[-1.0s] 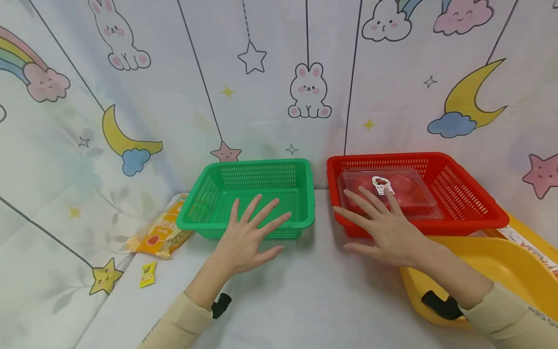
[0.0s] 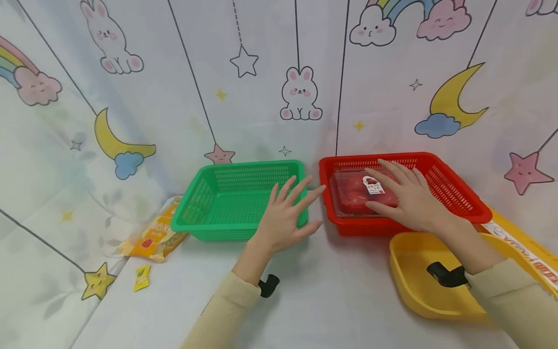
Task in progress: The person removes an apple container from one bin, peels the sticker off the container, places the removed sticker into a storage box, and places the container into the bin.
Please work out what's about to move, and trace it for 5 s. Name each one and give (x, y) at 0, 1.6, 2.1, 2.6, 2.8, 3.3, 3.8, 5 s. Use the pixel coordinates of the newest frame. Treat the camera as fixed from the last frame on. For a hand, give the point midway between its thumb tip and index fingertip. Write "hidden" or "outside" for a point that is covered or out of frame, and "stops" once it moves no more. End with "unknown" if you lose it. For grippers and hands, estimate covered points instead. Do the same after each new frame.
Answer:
clear plastic container of red fruit: (371, 192) hidden (378, 187) (382, 185) (385, 181) (364, 178) (319, 196) (311, 266)
white fruit label sticker: (373, 185) hidden (369, 181) (372, 177) (375, 169) (359, 165) (318, 181) (311, 255)
left hand: (324, 204) (339, 206) (339, 206) (338, 205) (342, 203) (308, 186) (265, 193) (258, 246)

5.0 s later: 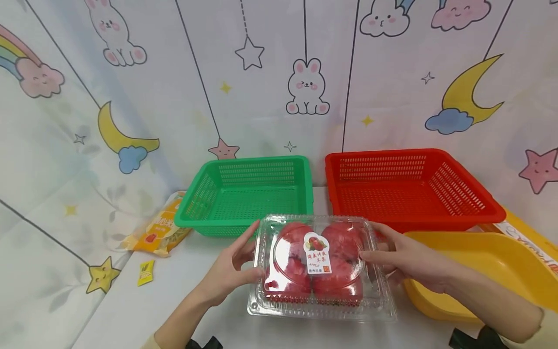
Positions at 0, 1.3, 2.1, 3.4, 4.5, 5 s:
white fruit label sticker: (317, 254) (313, 264) (312, 264) (336, 239) (432, 273) (433, 279)
left hand: (263, 244) (271, 247) (279, 249) stops
right hand: (368, 239) (338, 238) (306, 256) (340, 226) (436, 260) (434, 264)

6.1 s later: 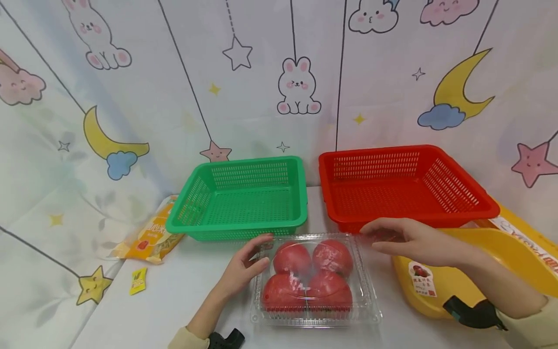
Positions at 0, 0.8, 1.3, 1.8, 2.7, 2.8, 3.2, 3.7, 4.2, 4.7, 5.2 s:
clear plastic container of red fruit: (311, 278) (312, 278) (309, 279) (306, 276) (323, 277) (320, 269) (294, 220) (264, 189) (243, 183) (236, 189) (240, 197)
left hand: (272, 249) (265, 252) (262, 253) (259, 252) (256, 246) (251, 240) (229, 204) (189, 196) (165, 206) (170, 214) (173, 216)
right hand: (372, 244) (354, 252) (354, 255) (348, 251) (372, 247) (370, 239) (340, 200) (307, 172) (279, 167) (271, 168) (268, 183)

